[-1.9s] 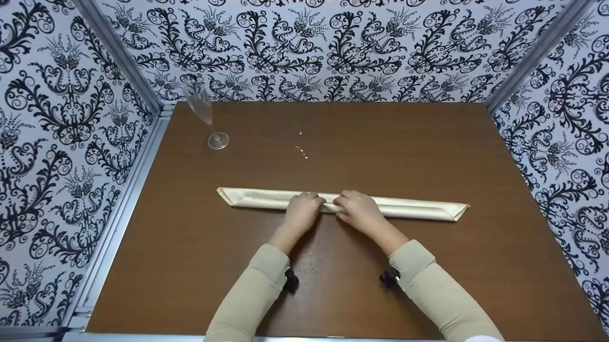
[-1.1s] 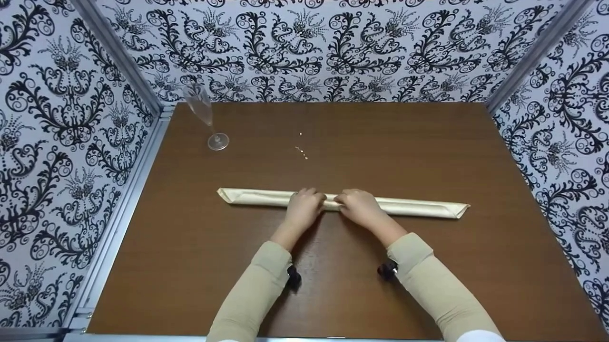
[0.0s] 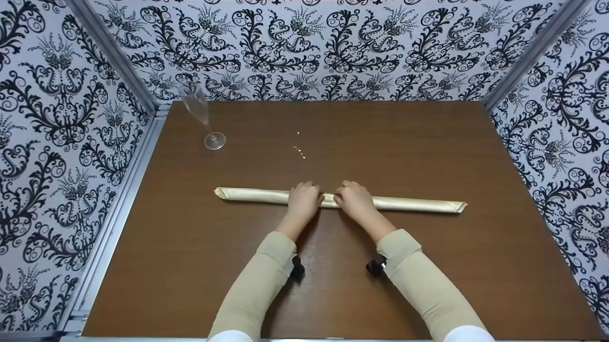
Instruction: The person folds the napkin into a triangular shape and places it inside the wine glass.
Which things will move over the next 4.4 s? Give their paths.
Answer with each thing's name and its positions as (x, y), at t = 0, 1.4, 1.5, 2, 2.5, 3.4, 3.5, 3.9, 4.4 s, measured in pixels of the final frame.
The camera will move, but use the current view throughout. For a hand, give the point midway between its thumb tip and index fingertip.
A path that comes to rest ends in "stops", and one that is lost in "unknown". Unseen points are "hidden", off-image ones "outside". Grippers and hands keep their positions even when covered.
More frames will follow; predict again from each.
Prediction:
right hand: (336, 199) (344, 204) (346, 205) (365, 207) (380, 206) (382, 201) (374, 201) (348, 202) (335, 201)

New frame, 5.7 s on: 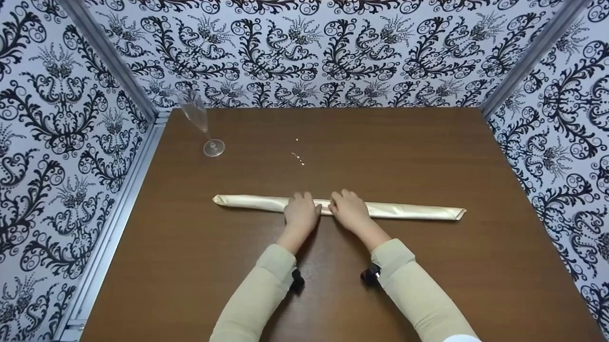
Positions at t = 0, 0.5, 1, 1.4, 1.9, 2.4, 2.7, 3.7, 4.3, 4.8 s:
cream satin napkin: (325, 207) (324, 207) (324, 207) (324, 207) (324, 207) (325, 208) (326, 207) (331, 208) (333, 209) (331, 195)
left hand: (315, 206) (299, 205) (294, 203) (274, 200) (277, 201) (303, 205) (320, 207) (325, 206) (326, 207) (325, 194)

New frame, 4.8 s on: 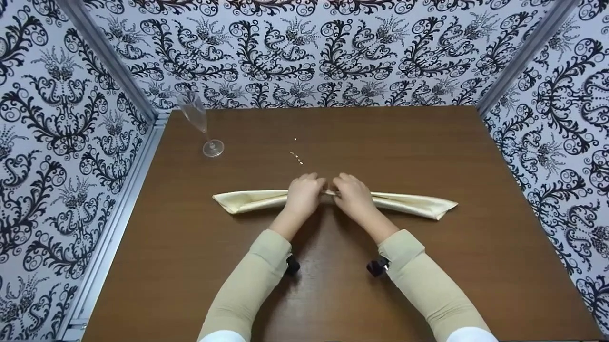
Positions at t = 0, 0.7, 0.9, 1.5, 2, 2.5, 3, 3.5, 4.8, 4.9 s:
cream satin napkin: (329, 193) (331, 170) (333, 164) (333, 153) (331, 165) (336, 170) (335, 171) (335, 174) (333, 170) (333, 168)
left hand: (324, 192) (328, 170) (333, 167) (332, 149) (342, 143) (346, 142) (343, 139) (343, 137) (338, 134) (336, 133)
right hand: (338, 197) (338, 169) (338, 160) (349, 144) (353, 139) (353, 138) (354, 149) (335, 155) (329, 172) (330, 171)

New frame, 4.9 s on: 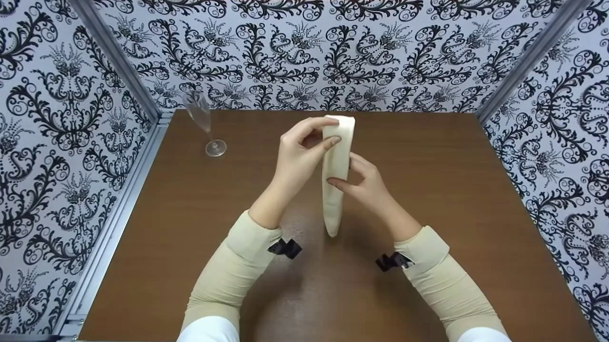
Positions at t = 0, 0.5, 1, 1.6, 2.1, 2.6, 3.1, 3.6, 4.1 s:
cream satin napkin: (336, 169) (335, 169) (338, 175) (340, 174) (339, 173) (332, 157) (336, 150) (343, 152) (342, 143)
left hand: (341, 134) (340, 135) (343, 140) (341, 138) (339, 139) (325, 132) (327, 146) (329, 173) (341, 199)
right hand: (333, 173) (342, 162) (340, 158) (340, 157) (343, 156) (348, 156) (353, 154) (360, 148) (354, 144)

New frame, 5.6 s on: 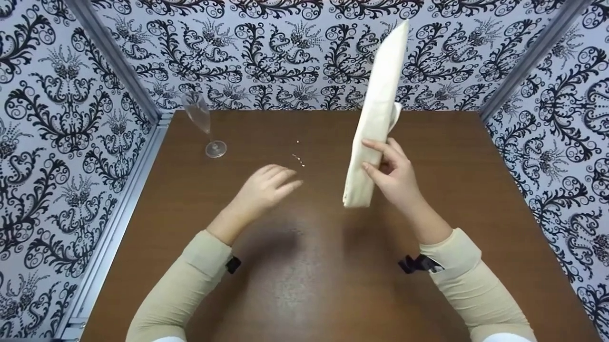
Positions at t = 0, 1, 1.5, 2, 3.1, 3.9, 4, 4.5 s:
cream satin napkin: (376, 122) (371, 138) (374, 143) (375, 143) (369, 127) (368, 124) (368, 123) (366, 117)
clear wine glass: (203, 123) (203, 123) (203, 119) (204, 118) (216, 127) (244, 142) (249, 144) (271, 148)
left hand: (296, 183) (204, 125) (200, 112) (201, 112) (214, 114) (240, 126) (245, 126) (271, 134)
right hand: (364, 156) (364, 171) (367, 177) (368, 176) (363, 156) (363, 150) (363, 148) (361, 141)

